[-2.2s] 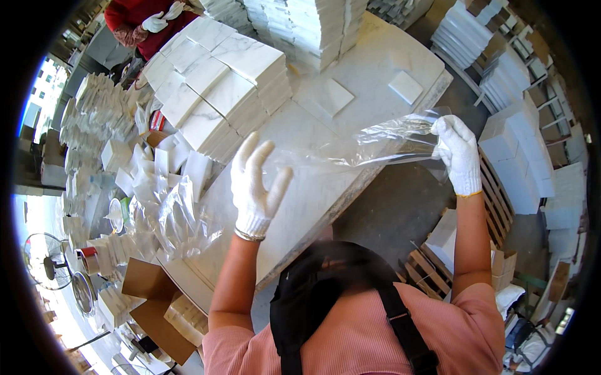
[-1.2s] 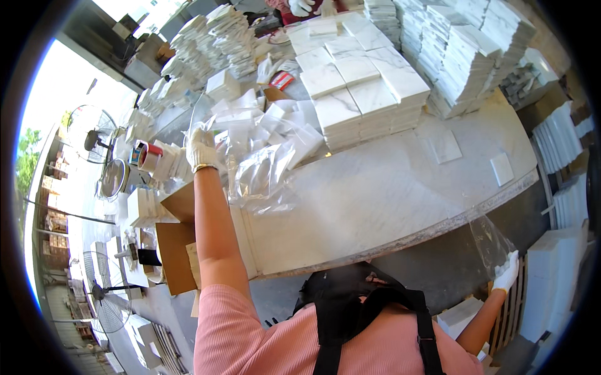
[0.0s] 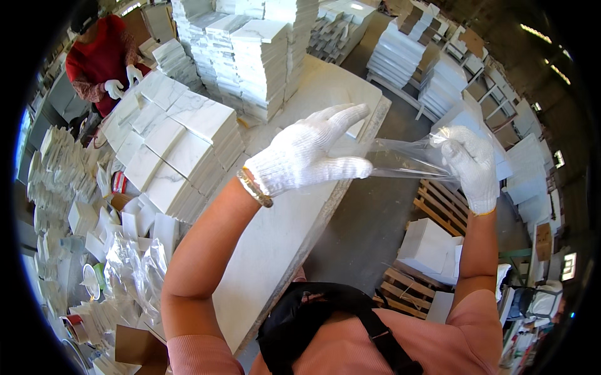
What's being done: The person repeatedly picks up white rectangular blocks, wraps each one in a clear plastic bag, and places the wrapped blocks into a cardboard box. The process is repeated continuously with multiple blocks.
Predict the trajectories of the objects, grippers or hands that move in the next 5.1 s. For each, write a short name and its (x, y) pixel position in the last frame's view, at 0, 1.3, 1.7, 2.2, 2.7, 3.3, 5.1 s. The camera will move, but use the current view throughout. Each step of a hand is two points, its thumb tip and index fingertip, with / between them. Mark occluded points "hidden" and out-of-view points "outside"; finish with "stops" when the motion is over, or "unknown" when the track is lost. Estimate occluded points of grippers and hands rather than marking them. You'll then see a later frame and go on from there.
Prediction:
clear plastic wrapping sheet: (390, 157) (401, 208) (338, 243) (307, 273) (296, 286) (276, 288) (245, 259)
left hand: (364, 177)/(356, 106) (351, 249)/(356, 240) (324, 280)/(327, 274) (317, 293)/(318, 288) (313, 288)/(310, 286) (291, 283)/(282, 278) (211, 254)/(212, 258)
right hand: (442, 142)/(435, 138) (460, 165)/(460, 152) (361, 205)/(362, 193) (290, 276)/(287, 258) (290, 292)/(286, 279) (254, 292)/(247, 286) (232, 222)/(235, 219)

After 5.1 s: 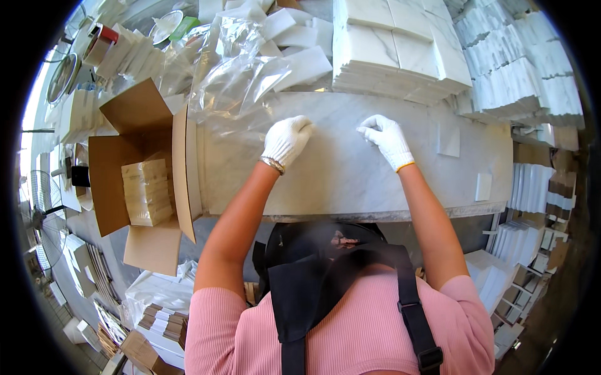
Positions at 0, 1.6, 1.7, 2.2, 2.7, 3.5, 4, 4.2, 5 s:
clear plastic wrapping sheet: (331, 164) (346, 154) (347, 151) (345, 143) (334, 153) (333, 162) (337, 148) (339, 148) (328, 154)
white marble square block: hidden outside outside outside (334, 160) (332, 179) stops
left hand: (314, 128)/(306, 129) (315, 134)/(307, 129) (316, 135)/(307, 129) (318, 130)/(307, 125) (317, 117)/(307, 115) (317, 113)/(307, 111) (316, 114)/(305, 113) (317, 114)/(305, 112) (304, 130)/(295, 128)
right hand: (360, 131)/(363, 131) outside outside outside (345, 183)/(328, 135) (335, 199)/(327, 157) (332, 192)/(322, 156) (331, 192)/(322, 156) (344, 150)/(346, 124)

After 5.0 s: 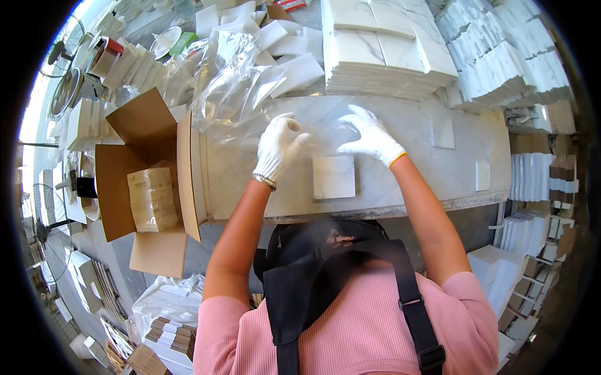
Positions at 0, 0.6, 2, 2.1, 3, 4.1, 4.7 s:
clear plastic wrapping sheet: (327, 155) (326, 183) (331, 183) (331, 177) (332, 183) (321, 197) (326, 198)
white marble square block with gray veins: outside outside outside outside outside (338, 173) (334, 173)
left hand: (302, 133)/(293, 132) (303, 204)/(300, 198) (314, 216)/(321, 198) (315, 214)/(323, 197) (309, 218)/(325, 203) (317, 225)/(323, 215) (317, 218)/(320, 208)
right hand: (342, 150)/(342, 126) (352, 193)/(354, 190) (349, 192)/(349, 165) (366, 173)/(366, 149) outside (332, 168)/(329, 158) (338, 192)/(320, 151)

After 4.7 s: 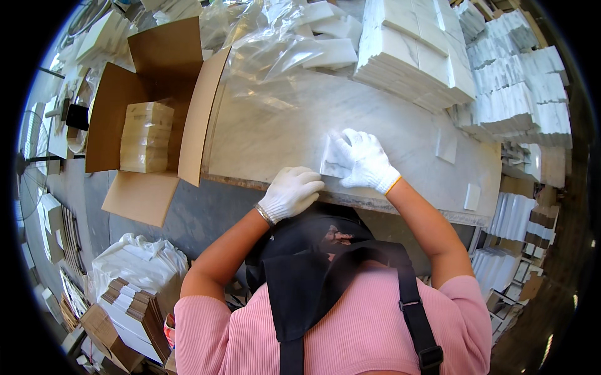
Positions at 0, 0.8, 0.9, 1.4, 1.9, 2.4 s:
clear plastic wrapping sheet: (331, 178) (333, 191) (333, 191) (319, 204) (325, 222) (323, 212)
left hand: (315, 197)/(321, 187) (313, 207)/(298, 198) (319, 203)/(310, 196) (304, 220)/(306, 215) (311, 249)/(308, 239) (327, 233)/(316, 207)
right hand: (341, 177)/(334, 132) (354, 227)/(370, 206) (348, 220)/(360, 202) (327, 235)/(328, 230) (324, 262)/(326, 262) (331, 265)/(327, 263)

